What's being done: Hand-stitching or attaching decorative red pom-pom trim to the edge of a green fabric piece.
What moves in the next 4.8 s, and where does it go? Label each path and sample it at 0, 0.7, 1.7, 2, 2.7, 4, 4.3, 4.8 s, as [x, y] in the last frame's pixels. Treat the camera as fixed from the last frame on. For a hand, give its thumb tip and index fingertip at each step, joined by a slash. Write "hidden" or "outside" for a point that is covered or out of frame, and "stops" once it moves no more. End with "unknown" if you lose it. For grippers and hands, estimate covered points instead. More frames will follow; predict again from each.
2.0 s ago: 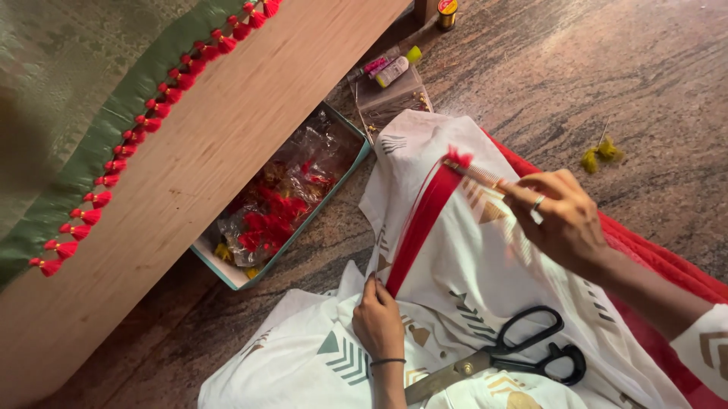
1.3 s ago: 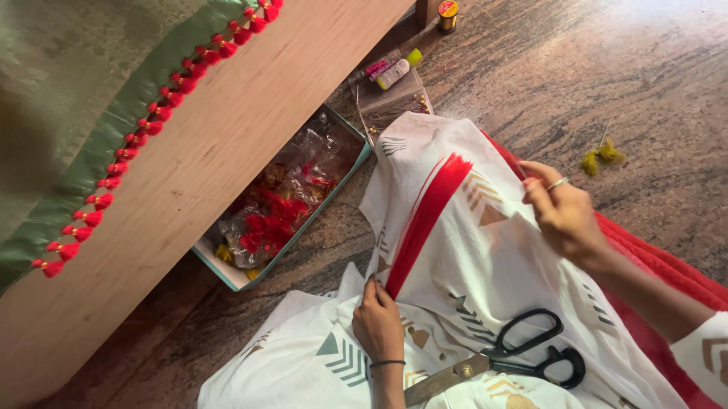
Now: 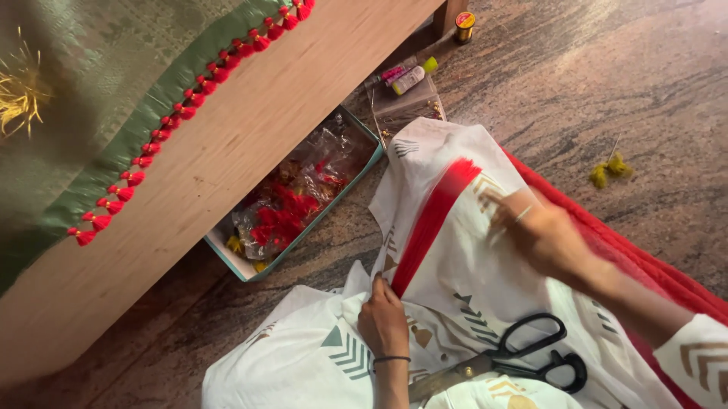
brown comb: [496, 201] [478, 172] [497, 198] [518, 154] [442, 296] stops
red silk thread bundle: [431, 222] [432, 229] [437, 226] [434, 223] [416, 216] [298, 283] [327, 263] [355, 239]
left hand: [385, 284]/[381, 275] [384, 287]/[380, 278] [385, 291]/[379, 276] [385, 291]/[381, 281] [324, 262]/[333, 266] [306, 262]/[315, 255] [338, 242]/[341, 237] [328, 239]/[352, 247]
right hand: [504, 222]/[494, 205] [504, 194]/[499, 176] [512, 216]/[500, 189] [536, 177]/[526, 166] [327, 257]/[320, 244] [262, 262]/[264, 251] [289, 222]/[295, 216] [312, 194]/[312, 188]

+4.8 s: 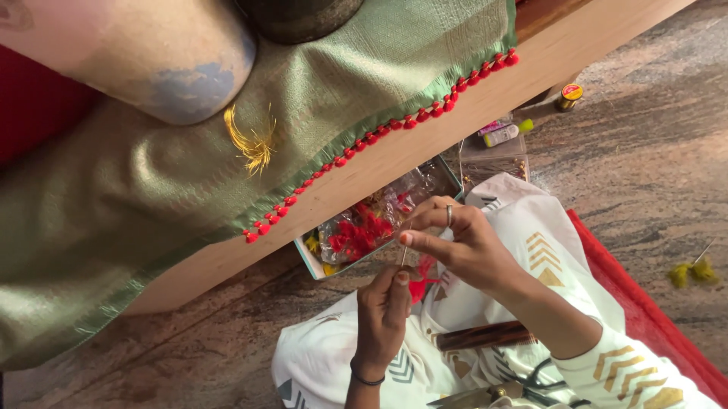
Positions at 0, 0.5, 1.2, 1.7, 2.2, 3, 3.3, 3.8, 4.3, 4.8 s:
red silk thread bundle: [421, 278] [426, 257] [436, 220] [330, 283] [311, 282] [302, 290] [294, 307] [285, 310] [279, 298] [284, 309]
sewing needle: [404, 256] [397, 251] [387, 243] [313, 239] [284, 240] [268, 245] [266, 249] [246, 228] [269, 219] hidden
left hand: [401, 273]/[416, 283] [415, 295]/[414, 278] [248, 247]/[246, 233] [255, 230]/[261, 230] [255, 242]/[265, 242] [238, 252]/[251, 250] [239, 252]/[250, 251] [246, 253]/[258, 246] [226, 233]/[253, 241] [229, 251]/[252, 259]
right hand: [404, 242]/[402, 235] [366, 338]/[360, 321] [391, 230]/[374, 224] [324, 250]/[320, 243] [292, 242]/[291, 240] [280, 252]/[278, 250] [275, 259]/[272, 258] [252, 255]/[252, 225] [265, 230]/[257, 241] [263, 243]/[257, 244]

